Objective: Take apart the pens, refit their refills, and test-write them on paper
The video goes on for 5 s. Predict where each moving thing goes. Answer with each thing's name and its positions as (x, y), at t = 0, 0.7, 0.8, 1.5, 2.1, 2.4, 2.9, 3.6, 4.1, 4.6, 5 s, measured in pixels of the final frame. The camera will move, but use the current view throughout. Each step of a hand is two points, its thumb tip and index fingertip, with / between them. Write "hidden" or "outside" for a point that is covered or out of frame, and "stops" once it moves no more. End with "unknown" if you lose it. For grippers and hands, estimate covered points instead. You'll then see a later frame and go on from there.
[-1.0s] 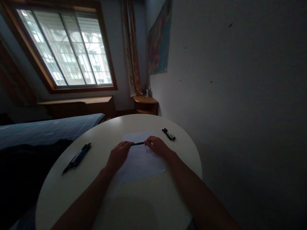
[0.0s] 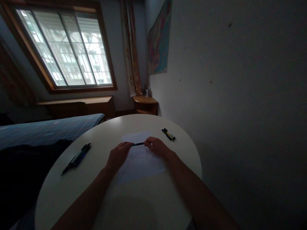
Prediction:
left hand: (129, 147)/(133, 144) (129, 148)/(134, 144) (129, 147)/(134, 144) (135, 146)/(135, 144) (137, 150)/(140, 147) stops
right hand: (145, 143)/(145, 146) (144, 144)/(147, 149) (144, 143)/(147, 149) (136, 158)/(135, 136) (137, 160)/(135, 137) (138, 159)/(136, 138) (138, 160)/(136, 138) stops

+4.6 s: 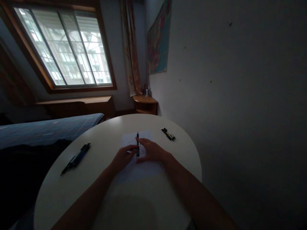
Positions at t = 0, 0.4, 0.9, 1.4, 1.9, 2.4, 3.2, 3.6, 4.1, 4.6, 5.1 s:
teal green pen: (138, 144) (139, 145) (138, 146) (152, 140) (147, 142) stops
right hand: (138, 164)/(135, 139) (138, 163)/(135, 139) (138, 162)/(136, 139) (144, 138)/(141, 140) (140, 152)/(141, 154) stops

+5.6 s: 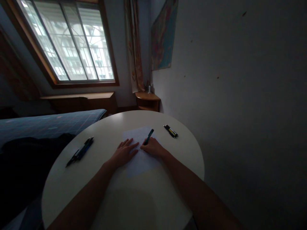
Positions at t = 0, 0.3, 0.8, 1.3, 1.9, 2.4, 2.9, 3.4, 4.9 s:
teal green pen: (149, 137) (148, 137) (148, 137) (148, 137) (150, 142) (145, 143) stops
left hand: (136, 151)/(138, 143) (137, 151)/(138, 143) (137, 151)/(138, 143) (137, 151)/(138, 143) (136, 147)/(138, 140) (143, 154)/(147, 146) (142, 154)/(147, 149) (142, 154)/(146, 151) (142, 155)/(145, 152)
right hand: (142, 147)/(144, 150) (142, 148)/(144, 149) (141, 147)/(145, 150) (141, 147)/(144, 150) (144, 138)/(143, 134) (146, 140)/(143, 131) (145, 143)/(141, 131) (145, 143)/(140, 132) (145, 144)/(139, 133)

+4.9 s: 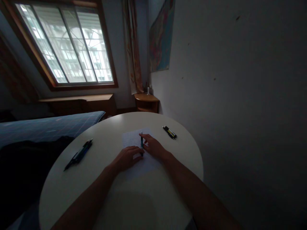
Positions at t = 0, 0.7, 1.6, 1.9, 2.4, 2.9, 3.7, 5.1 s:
teal green pen: (142, 144) (142, 144) (142, 144) (141, 143) (142, 140) (149, 132) (163, 130) (166, 133)
left hand: (142, 157)/(144, 154) (142, 158)/(144, 155) (142, 159)/(145, 155) (141, 157)/(145, 153) (140, 155)/(146, 149) (139, 154)/(144, 148) (139, 155)/(144, 149) (108, 142)/(102, 138)
right hand: (144, 145)/(139, 134) (144, 146)/(138, 135) (144, 141)/(138, 134) (142, 142)/(138, 135) (142, 143)/(138, 136) (151, 137)/(148, 130) (165, 132)/(163, 130) (151, 138)/(151, 135)

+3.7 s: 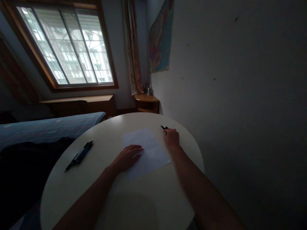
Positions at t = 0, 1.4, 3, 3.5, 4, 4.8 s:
blue pen with black grip: (84, 152) (84, 152) hidden hidden hidden (134, 134)
left hand: (139, 155)/(144, 150) (108, 142)/(102, 139) (93, 145)/(95, 143) unknown
right hand: (166, 132)/(164, 131) (151, 139)/(151, 136) (141, 146)/(141, 141) (141, 146)/(141, 142) (139, 146)/(140, 139) (135, 140)/(137, 142)

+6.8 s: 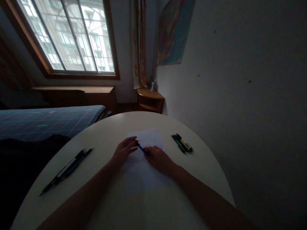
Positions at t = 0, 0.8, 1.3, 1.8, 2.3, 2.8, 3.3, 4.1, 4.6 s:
blue pen with black grip: (141, 148) (139, 149) (138, 151) (138, 148) (140, 145) (137, 147) (135, 143) (140, 149) (141, 150)
left hand: (135, 142)/(136, 138) (134, 144)/(135, 140) (132, 144)/(132, 142) (131, 144)/(130, 142) (136, 146)/(133, 144) (135, 144)/(135, 142) (137, 144)/(139, 140) (136, 152)/(139, 149) (137, 153)/(140, 151)
right hand: (147, 157)/(142, 151) (145, 160)/(141, 153) (145, 161)/(140, 153) (146, 156)/(141, 149) (149, 147)/(147, 143) (142, 159)/(143, 148) (145, 155)/(142, 148) (145, 150)/(143, 148) (146, 152)/(144, 151)

